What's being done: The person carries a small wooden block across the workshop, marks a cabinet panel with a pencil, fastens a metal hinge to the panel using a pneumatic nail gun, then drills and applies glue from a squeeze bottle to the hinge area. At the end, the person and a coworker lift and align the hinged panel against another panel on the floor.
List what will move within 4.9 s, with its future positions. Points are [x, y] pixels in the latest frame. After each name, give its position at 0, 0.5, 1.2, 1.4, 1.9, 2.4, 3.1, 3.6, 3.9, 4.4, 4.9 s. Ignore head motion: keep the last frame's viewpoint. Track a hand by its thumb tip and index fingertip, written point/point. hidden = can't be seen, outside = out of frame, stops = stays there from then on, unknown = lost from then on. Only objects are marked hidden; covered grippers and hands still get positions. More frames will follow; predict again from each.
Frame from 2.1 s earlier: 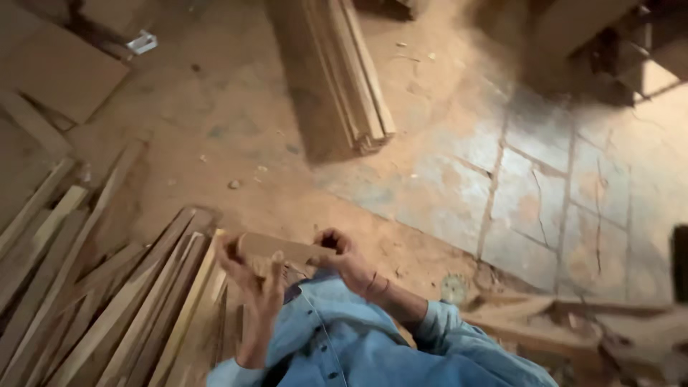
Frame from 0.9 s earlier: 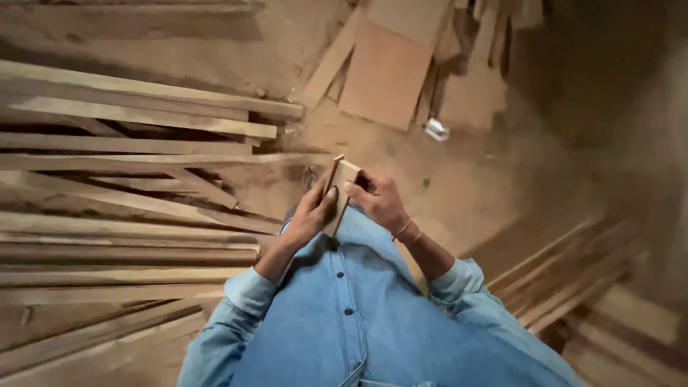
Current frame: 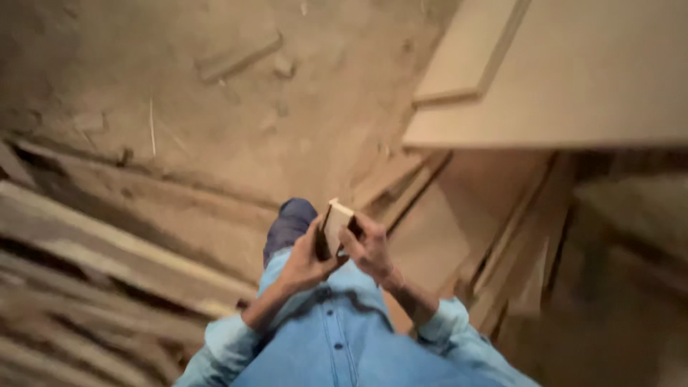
small wooden block with thin strip: [335, 228] [382, 4] outside outside outside outside outside outside outside outside outside
left hand: [345, 256]/[327, 210] [383, 26]/outside outside outside outside outside outside outside outside outside outside
right hand: [343, 232]/[342, 225] [387, 1]/[384, 2] outside outside outside outside outside outside outside outside outside

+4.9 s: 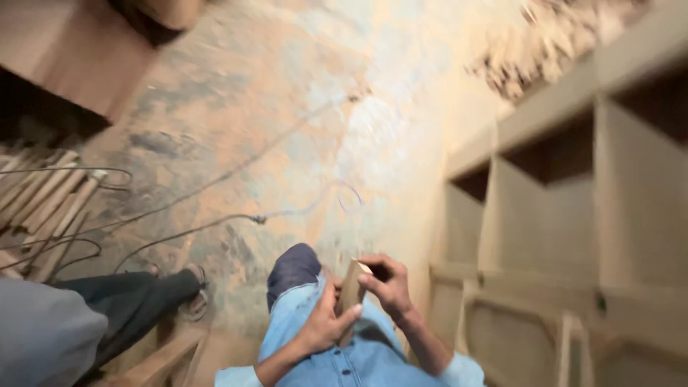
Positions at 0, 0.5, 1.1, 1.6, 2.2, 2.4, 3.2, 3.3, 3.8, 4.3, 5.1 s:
small wooden block with thin strip: [350, 295] [377, 101] outside outside outside outside outside outside outside outside outside
left hand: [361, 310]/[350, 286] [383, 103]/[374, 97] outside outside outside outside outside outside outside outside outside
right hand: [364, 276]/[362, 261] [390, 81]/[388, 76] outside outside outside outside outside outside outside outside outside

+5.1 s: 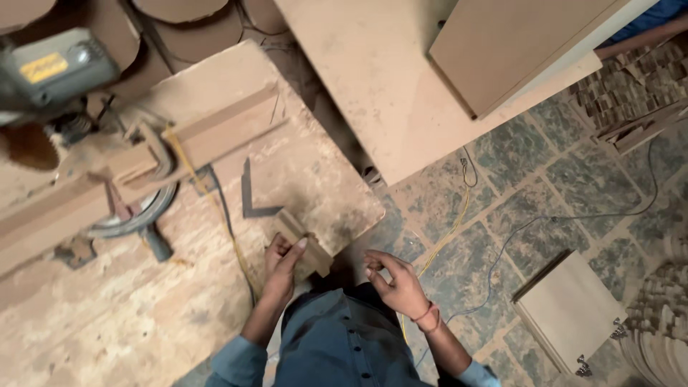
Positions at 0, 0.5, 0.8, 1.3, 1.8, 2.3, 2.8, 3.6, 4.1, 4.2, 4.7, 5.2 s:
small wooden block with thin strip: [301, 242] [378, 222] [462, 170] [595, 169] [683, 122] outside outside [542, 33] [542, 42] [543, 42] [542, 39] [540, 34]
left hand: [302, 242]/[301, 234] [365, 205]/[358, 193] [446, 203]/[440, 192] [587, 186]/[583, 175] [670, 133]/[665, 125] outside [644, 2]/outside [541, 52]/[532, 43] [545, 52]/[534, 50] [548, 50]/[535, 50] [547, 41]/[536, 39] [542, 43]/[529, 38]
right hand: [368, 271]/[368, 252] [385, 125]/[388, 63] [490, 170]/[493, 141] [596, 170]/[610, 160] outside outside outside [549, 17]/[534, 17] [544, 31]/[531, 27] [537, 26]/[528, 20] [534, 24]/[528, 26] [539, 17]/[534, 18]

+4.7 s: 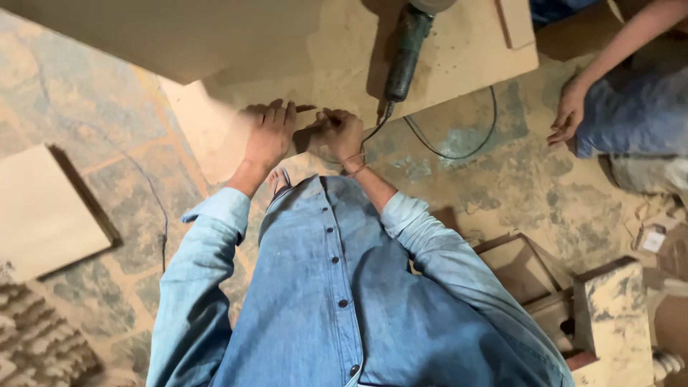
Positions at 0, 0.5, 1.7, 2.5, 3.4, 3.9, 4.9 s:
small wooden block with thin strip: [294, 119] [299, 113] [283, 102] [289, 116] [284, 113] stops
green angle grinder: [409, 45] [409, 45] [409, 45] [409, 45] [409, 45] [409, 45] [361, 17]
left hand: [289, 126]/[290, 102] [291, 123]/[296, 95] [282, 118]/[283, 87] [285, 131]/[287, 101] [286, 133]/[283, 99] stops
right hand: [322, 114]/[326, 111] [323, 108]/[327, 107] [327, 117]/[324, 112] [330, 135]/[328, 130] [325, 131]/[323, 127] [323, 130]/[320, 127] [341, 48]/[375, 8]

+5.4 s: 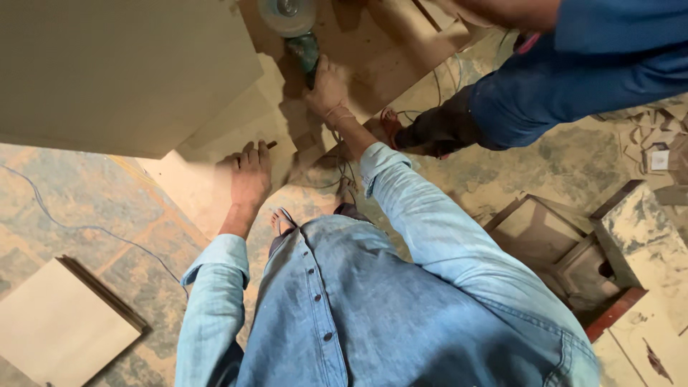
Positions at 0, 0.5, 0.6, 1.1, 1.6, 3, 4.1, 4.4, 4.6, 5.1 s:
small wooden block with thin strip: [264, 154] [263, 160] [263, 162] [260, 169] [258, 170] [254, 178] stops
green angle grinder: [304, 51] [304, 57] [304, 59] [307, 62] [313, 69] [337, 99] stops
left hand: [261, 166]/[260, 142] [266, 170]/[258, 146] [265, 171]/[256, 149] [263, 181]/[254, 156] [263, 183]/[252, 160] [259, 192]/[249, 167] stops
right hand: [298, 84]/[321, 42] [297, 85]/[320, 46] [298, 87]/[319, 51] [299, 97]/[318, 65] [297, 101]/[320, 71] [326, 215]/[331, 203] [319, 231]/[320, 216] [315, 231]/[315, 217] [313, 230]/[314, 216] [308, 233]/[308, 217]

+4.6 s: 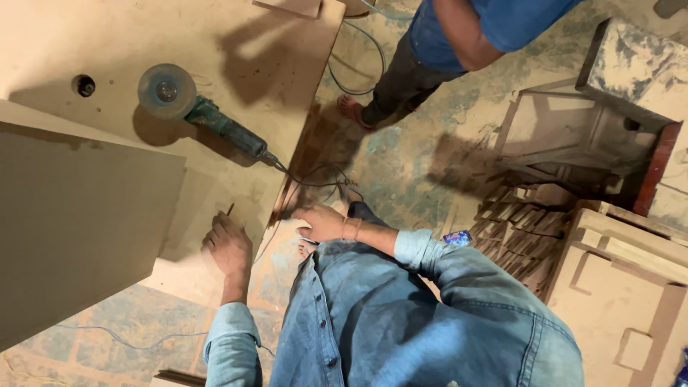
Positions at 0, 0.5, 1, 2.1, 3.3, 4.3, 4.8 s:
small wooden block with thin strip: [230, 219] [231, 220] [233, 220] [249, 216] [256, 225] [274, 202] [271, 202]
pneumatic nail gun: hidden hidden hidden [347, 88] [318, 100] [283, 177] [273, 179]
left hand: [241, 226]/[219, 212] [242, 226]/[221, 212] [243, 227]/[221, 213] [253, 225]/[237, 210] [263, 230]/[242, 218] [290, 210]/[249, 200] [287, 211]/[245, 202]
right hand: [299, 231]/[294, 219] [297, 236]/[289, 223] [295, 240]/[286, 226] [354, 108]/[352, 82] [331, 124]/[327, 110] [310, 194]/[316, 185] [301, 199]/[297, 190]

